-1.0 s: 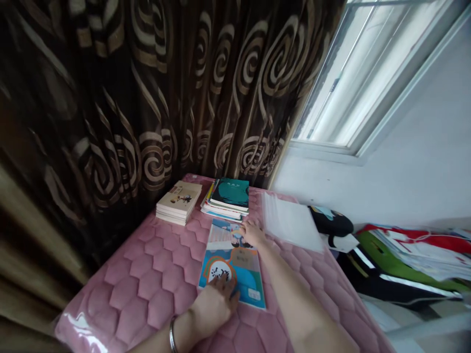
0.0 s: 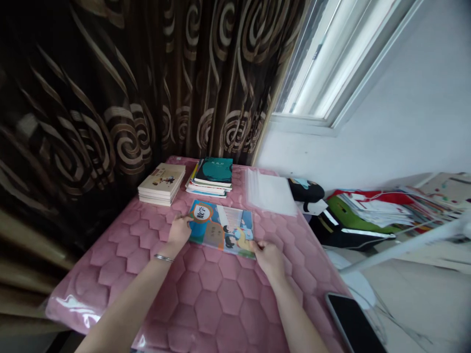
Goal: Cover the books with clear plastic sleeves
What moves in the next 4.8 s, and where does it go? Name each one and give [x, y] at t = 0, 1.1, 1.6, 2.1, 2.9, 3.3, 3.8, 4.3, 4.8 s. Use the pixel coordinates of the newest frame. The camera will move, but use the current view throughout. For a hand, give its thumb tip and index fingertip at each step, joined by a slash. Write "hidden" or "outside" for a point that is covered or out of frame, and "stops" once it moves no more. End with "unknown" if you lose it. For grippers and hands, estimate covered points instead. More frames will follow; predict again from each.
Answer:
blue math textbook: [221, 228] [217, 229] [219, 228] [218, 228] [217, 227] [218, 228] [219, 229] [222, 244] [216, 245]
left hand: [186, 222]/[192, 219] [212, 248]/[216, 246] [186, 242]/[192, 241] [181, 240]/[187, 241] [199, 244]/[203, 244] [183, 242]/[191, 242] [183, 243]/[192, 242] [177, 233]/[179, 228] [193, 227]/[189, 220]
right hand: [253, 241]/[254, 249] [215, 246]/[219, 248] [248, 252]/[249, 256] [253, 254]/[251, 257] [233, 250]/[234, 252] [248, 253]/[247, 255] [225, 213]/[223, 209] [237, 231]/[244, 229] [237, 240]/[238, 246]

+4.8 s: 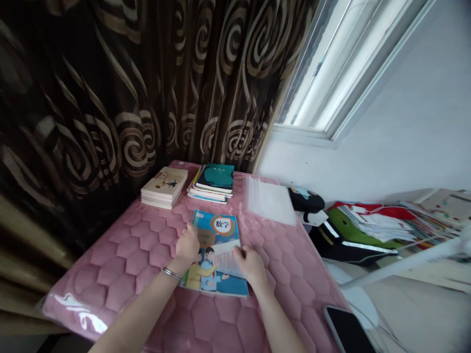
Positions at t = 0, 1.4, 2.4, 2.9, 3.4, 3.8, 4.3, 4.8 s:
blue math textbook: [215, 250] [214, 243] [230, 217] [228, 225] [227, 227] [227, 233] [227, 211] [222, 211]
left hand: [193, 232]/[189, 224] [212, 271]/[216, 266] [196, 222]/[198, 223] [200, 237]/[200, 235] [199, 220]/[200, 217] [193, 225]/[200, 222] [197, 210]/[199, 206] [199, 209]/[197, 211]
right hand: [236, 246]/[237, 253] [239, 241]/[235, 247] [248, 239]/[248, 237] [244, 240]/[241, 235] [247, 227]/[244, 223] [247, 235]/[240, 230] [248, 221]/[246, 222] [244, 220]/[240, 222]

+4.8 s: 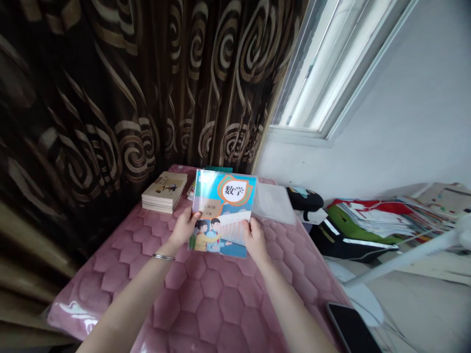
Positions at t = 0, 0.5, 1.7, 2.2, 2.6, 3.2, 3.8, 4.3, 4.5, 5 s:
blue math textbook: [222, 213] [217, 241] [218, 243] [195, 260] [138, 254] [127, 247] stops
left hand: [199, 212]/[198, 214] [196, 229]/[193, 219] [196, 242]/[190, 230] [166, 255]/[167, 241] [113, 257]/[111, 243] [107, 249]/[102, 240] [112, 240]/[112, 234] [146, 245]/[146, 233] [188, 252]/[189, 241] [205, 242]/[207, 234]
right hand: [244, 221]/[241, 223] [238, 235]/[238, 241] [240, 244]/[236, 235] [221, 258]/[219, 248] [163, 253]/[164, 244] [153, 246]/[155, 239] [152, 250]/[154, 242] [186, 270]/[179, 258] [225, 255]/[219, 248] [262, 217]/[261, 216]

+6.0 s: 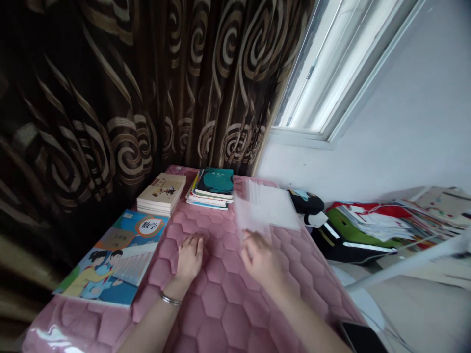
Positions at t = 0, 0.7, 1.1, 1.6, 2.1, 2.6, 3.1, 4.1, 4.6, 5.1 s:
clear plastic sleeve: [252, 222] [230, 260] [224, 262] [219, 257] [223, 269] [228, 263] [234, 263] [220, 262] stops
left hand: [200, 240]/[205, 239] [201, 246]/[202, 235] [194, 236]/[199, 241] [201, 244]/[196, 249] unknown
right hand: [245, 246]/[239, 245] [251, 249]/[251, 247] [224, 276]/[212, 271] [245, 252]/[247, 244] [277, 272]/[269, 264] [277, 274]/[270, 265] [266, 268]/[266, 254] [231, 194]/[232, 196] unknown

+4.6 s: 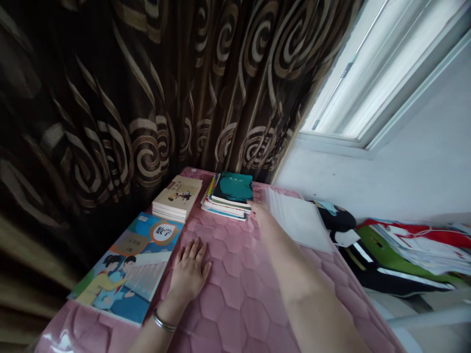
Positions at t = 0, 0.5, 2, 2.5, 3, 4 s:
teal and black book: [236, 192] [236, 197] [286, 303] [284, 297] stops
left hand: [208, 262]/[206, 244] [208, 261]/[206, 244] [208, 261]/[207, 243] outside/[251, 297] [251, 351]/[251, 298] outside/[252, 301]

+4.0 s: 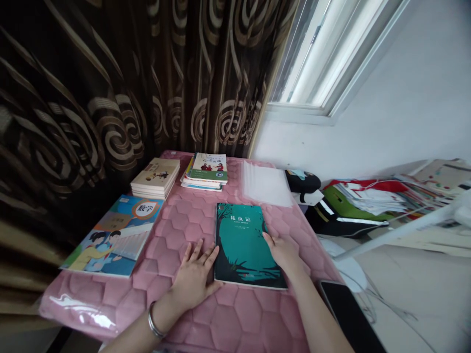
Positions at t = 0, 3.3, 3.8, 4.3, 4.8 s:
clear plastic sleeve: [206, 239] [209, 222] stops
teal and black book: [246, 243] [207, 269] stops
left hand: [222, 284]/[220, 247] [206, 200]/[209, 194] [211, 251]/[212, 232] [189, 317]/[207, 271] [184, 309]/[202, 275]
right hand: [265, 234]/[265, 241] [216, 315]/[209, 300] [221, 310]/[215, 280] stops

